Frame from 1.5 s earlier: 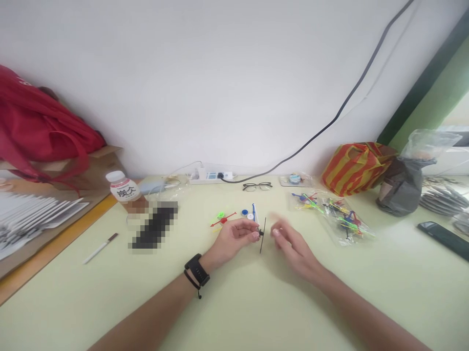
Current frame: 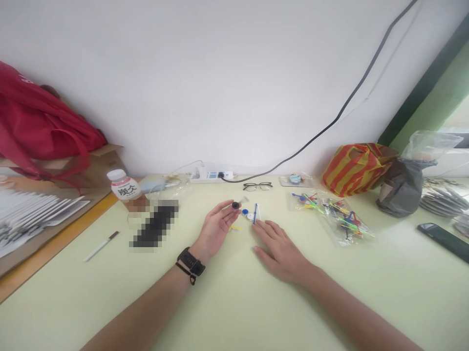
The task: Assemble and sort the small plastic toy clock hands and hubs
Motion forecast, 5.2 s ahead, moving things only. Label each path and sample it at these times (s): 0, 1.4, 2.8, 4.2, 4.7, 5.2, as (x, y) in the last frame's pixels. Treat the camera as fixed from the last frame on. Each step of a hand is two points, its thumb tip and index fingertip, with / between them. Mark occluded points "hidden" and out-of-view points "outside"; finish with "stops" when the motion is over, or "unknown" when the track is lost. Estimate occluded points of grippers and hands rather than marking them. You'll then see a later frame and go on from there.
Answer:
black toy clock hand with hub: (236, 206) (243, 226) (228, 220) stops
blue toy clock hand: (255, 214) (263, 236) (264, 229) (236, 218) (240, 225) (253, 233)
blue round hub: (245, 212) (245, 212) (245, 212) (247, 211) (250, 230) (261, 245)
left hand: (234, 208)/(234, 202) (238, 228)/(246, 221) (263, 239)/(263, 229) (231, 221)/(237, 223) (232, 223)/(237, 226) (245, 229)/(252, 233)
right hand: (258, 250)/(251, 229) (272, 241)/(264, 243) (270, 248)/(260, 221) (268, 254)/(256, 234) (268, 253)/(257, 238) (266, 238)/(265, 242)

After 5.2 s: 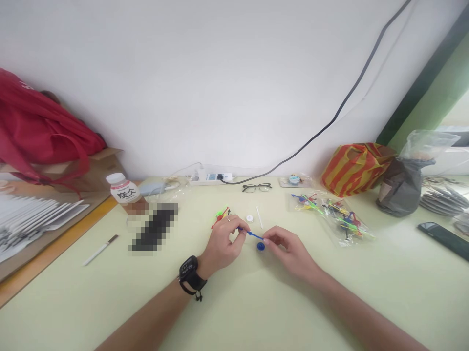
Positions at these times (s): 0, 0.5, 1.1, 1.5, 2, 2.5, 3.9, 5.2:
blue toy clock hand: (253, 234) (261, 241) (261, 243) (260, 243) (258, 244) (255, 246) (256, 245) (229, 227)
white toy clock hand: (259, 216) (259, 216) (259, 216) (259, 216) (259, 216) (259, 216) (271, 221) (272, 223)
left hand: (245, 230)/(251, 235) (252, 245)/(259, 244) (254, 245)/(262, 244) (252, 249)/(260, 251) (250, 235)/(255, 237) (247, 226)/(252, 229) (271, 275)/(265, 219) (252, 242)/(259, 242)
right hand: (266, 240)/(265, 244) (275, 243)/(272, 241) (275, 242)/(274, 240) (269, 244)/(269, 245) (269, 239)/(266, 237) (276, 224)/(285, 247) (278, 231)/(272, 227) (283, 231)/(275, 232)

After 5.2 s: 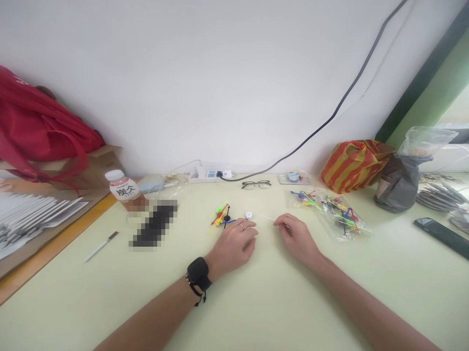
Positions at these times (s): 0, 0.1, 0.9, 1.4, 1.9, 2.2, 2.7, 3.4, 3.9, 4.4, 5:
white toy clock hand: (271, 219) (268, 217) (260, 228) (265, 224) (259, 233) (261, 234) (261, 235) (267, 241) (264, 238) (265, 232) (262, 230)
white round hub: (248, 214) (248, 214) (250, 228) (249, 228) (257, 231) (259, 232) (260, 234) (263, 232) (262, 230) stops
left hand: (251, 238)/(258, 238) (250, 237)/(256, 237) (251, 235)/(255, 223) (257, 232)/(254, 227) (265, 239)/(265, 229) (265, 238)/(267, 232) (264, 240)/(267, 237) (265, 238)/(263, 231) (263, 236)/(261, 228) (263, 235)/(262, 229) (261, 232)/(258, 225)
right hand: (282, 227)/(274, 228) (280, 228)/(270, 227) (268, 236)/(262, 238) (273, 228)/(272, 232) (269, 231)/(261, 232) (268, 231)/(264, 234) (267, 232)/(266, 236) (273, 226)/(268, 219) (275, 226)/(287, 248) (267, 235)/(264, 227) (274, 225)/(279, 237)

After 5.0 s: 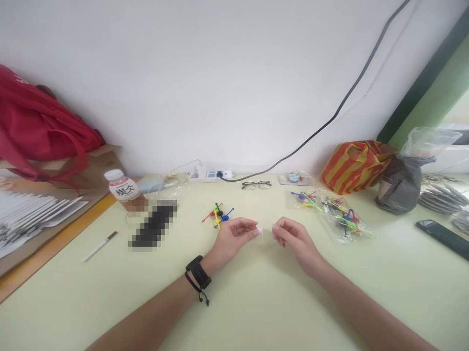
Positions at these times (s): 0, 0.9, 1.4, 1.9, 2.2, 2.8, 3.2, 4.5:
black toy clock hand with hub: (221, 214) (221, 214) (221, 214) (221, 214) (221, 214) (221, 214) (221, 214) (250, 243)
blue toy clock hand: (226, 216) (226, 216) (226, 216) (226, 216) (226, 216) (226, 216) (226, 216) (245, 252)
blue round hub: (226, 218) (226, 218) (226, 218) (226, 218) (226, 218) (226, 218) (226, 218) (245, 252)
white toy clock hand: (262, 231) (262, 232) (263, 241) (263, 239) (261, 240) (263, 237) (267, 238) (257, 255)
white round hub: (259, 229) (261, 230) (261, 232) (261, 233) (261, 233) (262, 235) (264, 234) (257, 252)
green toy clock hand with hub: (217, 210) (217, 210) (217, 210) (217, 210) (217, 210) (217, 210) (217, 210) (257, 239)
left hand: (261, 233)/(258, 226) (262, 235)/(260, 228) (262, 234)/(262, 229) (261, 233)/(261, 229) (261, 234)/(261, 229) (262, 235)/(262, 230) (259, 233)/(261, 229) (265, 264)/(268, 235)
right hand: (274, 226)/(279, 239) (279, 224)/(276, 242) (271, 241)/(268, 214) (270, 234)/(269, 228) (267, 239)/(263, 220) (267, 235)/(270, 235) (267, 234)/(270, 240) (265, 247)/(258, 250)

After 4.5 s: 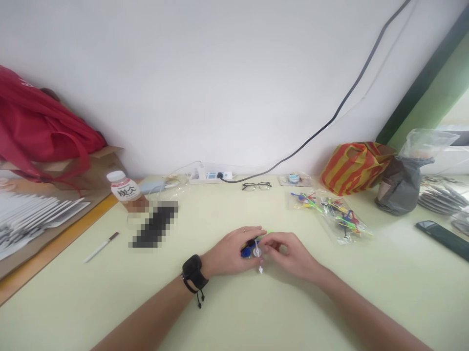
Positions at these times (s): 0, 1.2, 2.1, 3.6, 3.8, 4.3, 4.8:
black toy clock hand with hub: (251, 244) (243, 252) stops
blue toy clock hand: (246, 253) (249, 263) stops
blue round hub: (246, 253) (250, 263) stops
white toy clock hand: (258, 255) (264, 264) stops
white round hub: (257, 253) (262, 261) stops
small clear plastic bag: hidden (299, 193) (262, 202) (239, 183) (240, 184) (242, 184) (247, 182)
left hand: (266, 264)/(269, 236) (253, 224)/(254, 214) (258, 206)/(257, 204) (229, 171)/(238, 170) stops
right hand: (266, 248)/(259, 250) (297, 183)/(301, 187) (268, 197)/(260, 177) (256, 184)/(258, 179) (262, 182)/(261, 182) (261, 183)/(257, 183) (267, 180)/(268, 183)

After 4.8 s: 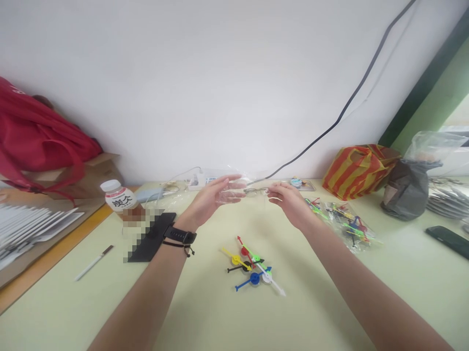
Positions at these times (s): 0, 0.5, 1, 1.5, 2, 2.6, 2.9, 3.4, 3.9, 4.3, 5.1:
small clear plastic bag: (250, 190) (251, 194) (255, 198) (263, 195) (263, 191) (259, 193) (257, 196) (254, 198) (253, 198) (254, 196) (252, 191)
left hand: (232, 180)/(242, 177) (241, 186)/(248, 181) (247, 187)/(260, 185) (245, 205)/(247, 205) (242, 202)/(245, 207) (246, 197)/(246, 198) (243, 197)/(241, 198) (240, 198)/(238, 200) (239, 195)/(235, 198) (240, 201)/(240, 199) (237, 186)/(237, 188)
right hand: (270, 188)/(271, 190) (275, 188)/(257, 194) (291, 200)/(248, 187) (288, 193)/(254, 183) (303, 182)/(257, 177) (290, 191)/(252, 184) (283, 188)/(253, 189) (275, 186)/(259, 193) (277, 186)/(262, 193) (283, 180)/(265, 186) (285, 181)/(262, 188)

